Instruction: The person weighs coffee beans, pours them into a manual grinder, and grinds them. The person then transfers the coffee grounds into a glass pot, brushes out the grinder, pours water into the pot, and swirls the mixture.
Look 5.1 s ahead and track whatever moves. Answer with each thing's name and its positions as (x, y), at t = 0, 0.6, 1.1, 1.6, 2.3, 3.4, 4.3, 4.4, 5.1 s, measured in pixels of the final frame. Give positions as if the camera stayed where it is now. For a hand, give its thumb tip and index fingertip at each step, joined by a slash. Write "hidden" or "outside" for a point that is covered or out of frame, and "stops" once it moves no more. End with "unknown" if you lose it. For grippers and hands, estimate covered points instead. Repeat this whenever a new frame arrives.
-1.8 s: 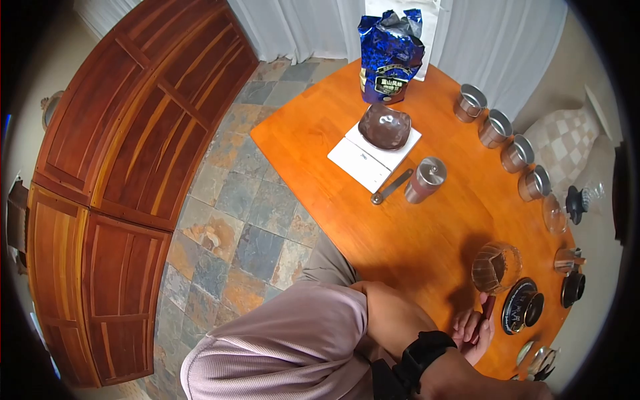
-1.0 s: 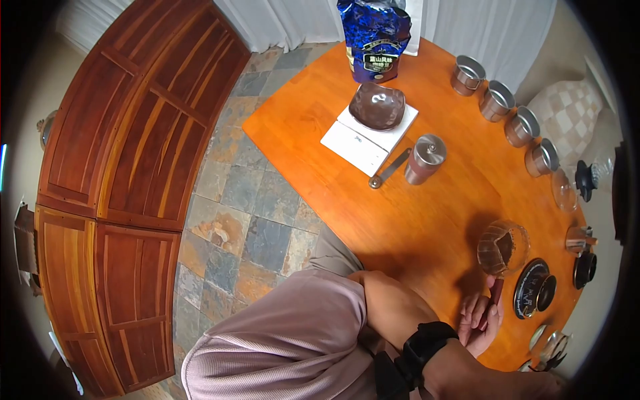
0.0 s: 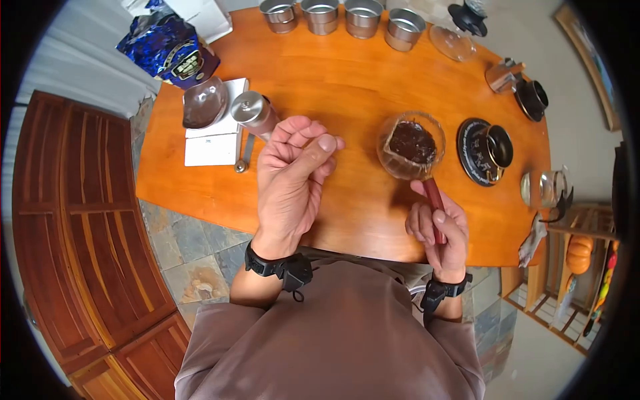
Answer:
ribbed glass pot with wooden handle: (411, 146) (412, 147) (421, 130) (429, 136) (432, 139) (420, 146) (445, 143) (436, 130) (422, 131)
left hand: (323, 141)/(306, 118) (401, 368)/(423, 283) (342, 115)/(348, 123) (348, 129)/(352, 134) (257, 160)/(264, 119) (83, 223)/(81, 212) (373, 147)/(378, 156) (399, 169)/(401, 185) (373, 148)/(378, 156)
right hand: (439, 210)/(416, 181) (438, 210)/(415, 182) (444, 193)/(420, 166) (447, 196)/(427, 172) (452, 201)/(431, 177) (433, 203)/(418, 182) (456, 207)/(439, 179) (450, 193)/(432, 167) (444, 187)/(423, 166)

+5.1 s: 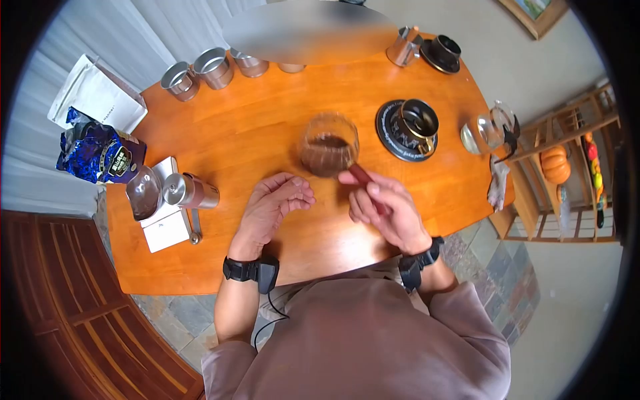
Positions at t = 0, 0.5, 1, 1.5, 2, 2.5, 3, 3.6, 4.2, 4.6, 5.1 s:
ribbed glass pot with wooden handle: (329, 146) (340, 146) (325, 162) (339, 160) (334, 165) (326, 175) (322, 172) (333, 168) (324, 172) (332, 159) (332, 159)
left hand: (296, 179)/(304, 183) (264, 182)/(270, 179) unknown
right hand: (370, 187)/(344, 177) (375, 199)/(350, 184) (365, 211)/(341, 197) (377, 212)/(352, 196) (376, 214)/(350, 199) (379, 231)/(347, 211) (372, 227)/(341, 210) (372, 223)/(346, 204) (360, 224)/(336, 207) (366, 212)/(344, 192) (367, 212)/(344, 193)

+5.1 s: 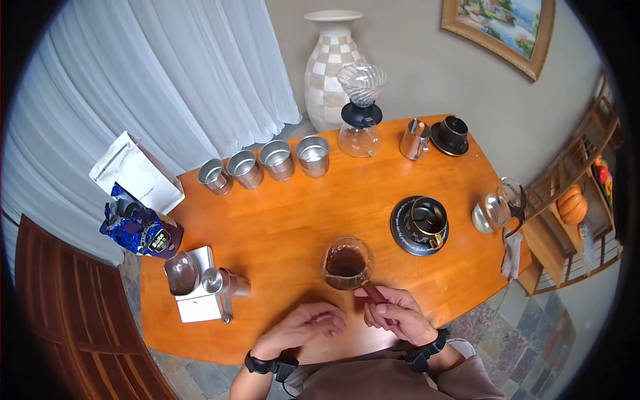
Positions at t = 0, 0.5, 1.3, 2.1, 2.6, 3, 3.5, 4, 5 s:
ribbed glass pot with wooden handle: (347, 264) (355, 263) (343, 270) (351, 276) (356, 289) (371, 285) (347, 273) (329, 281) (317, 275)
left hand: (335, 315)/(342, 311) (351, 324)/(364, 324) (341, 352)/(364, 337) (346, 346)/(362, 334) (346, 347)/(361, 331) (340, 342)/(357, 327) (351, 341)/(364, 330) stops
right hand: (376, 308)/(357, 292) (385, 309)/(365, 294) (379, 309)/(360, 301) (378, 321)/(360, 308) (372, 324)/(360, 321) (382, 322)/(369, 317) (378, 316)/(361, 300) (374, 316)/(353, 305) (371, 289)/(345, 288)

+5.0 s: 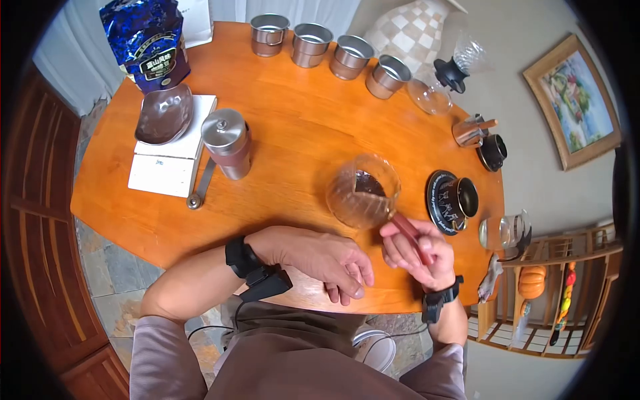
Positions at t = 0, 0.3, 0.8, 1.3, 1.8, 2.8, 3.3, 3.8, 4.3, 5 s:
ribbed glass pot with wooden handle: (362, 191) (367, 184) (387, 186) (380, 184) (387, 182) (392, 181) (388, 194) (383, 195) (394, 194) (402, 195)
left hand: (365, 293)/(364, 285) (361, 290)/(364, 285) (359, 293)/(365, 285) (355, 304)/(363, 295) stops
right hand: (428, 236)/(386, 222) (428, 244)/(385, 225) (437, 240)/(397, 221) (436, 241)/(392, 220) (438, 243)/(397, 220) (441, 249)/(402, 222) (441, 255)/(403, 232) (444, 252)/(403, 238) (444, 258)/(409, 240) (451, 257)/(416, 241)

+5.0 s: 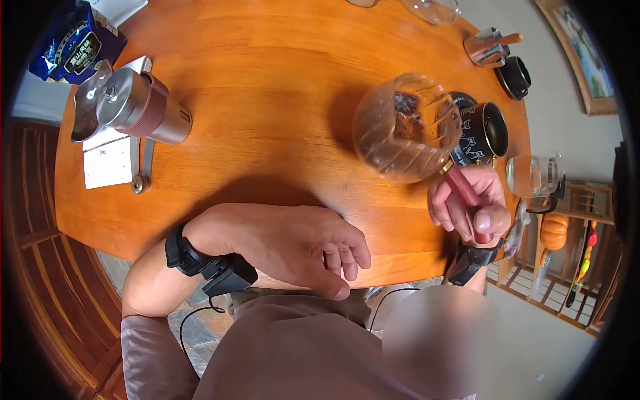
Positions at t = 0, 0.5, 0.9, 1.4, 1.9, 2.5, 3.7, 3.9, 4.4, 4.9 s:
ribbed glass pot with wooden handle: (406, 128) (389, 133) (396, 127) (404, 120) (383, 141) (390, 129) (379, 129) (385, 129) (370, 140) (380, 110)
right hand: (482, 224)/(432, 194) (481, 217)/(421, 188) (489, 217)/(427, 185) (485, 207)/(425, 182) (479, 227)/(414, 198) (480, 214)/(419, 191) (479, 223)/(408, 190) (472, 217)/(409, 189) (472, 227)/(403, 201) (441, 223)/(397, 181)

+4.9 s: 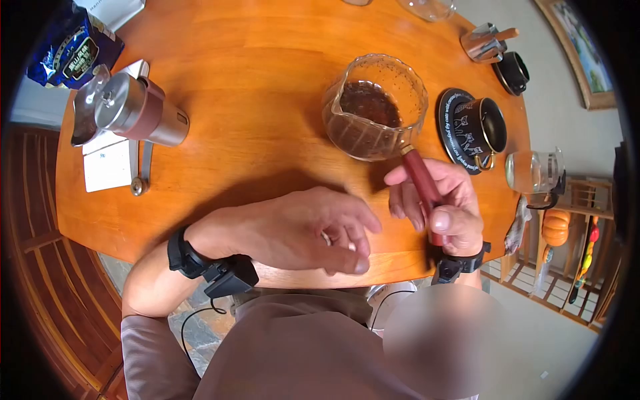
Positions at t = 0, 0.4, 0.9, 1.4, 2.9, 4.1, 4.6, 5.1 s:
ribbed glass pot with wooden handle: (374, 108) (347, 116) (366, 110) (362, 104) (401, 127) (337, 123) (305, 149) (320, 146)
left hand: (358, 271)/(374, 241) (373, 200)/(368, 203) (355, 200)/(361, 200) (332, 163)/(337, 163) (350, 161)/(369, 201) (296, 168)/(331, 203) (274, 194)/(311, 226) (286, 198)/(322, 229)
right hand: (438, 220)/(393, 178) (351, 245)/(341, 203) (401, 194)/(406, 195) (434, 199)/(452, 174) (414, 160)/(445, 111) (397, 168)/(404, 130) unknown

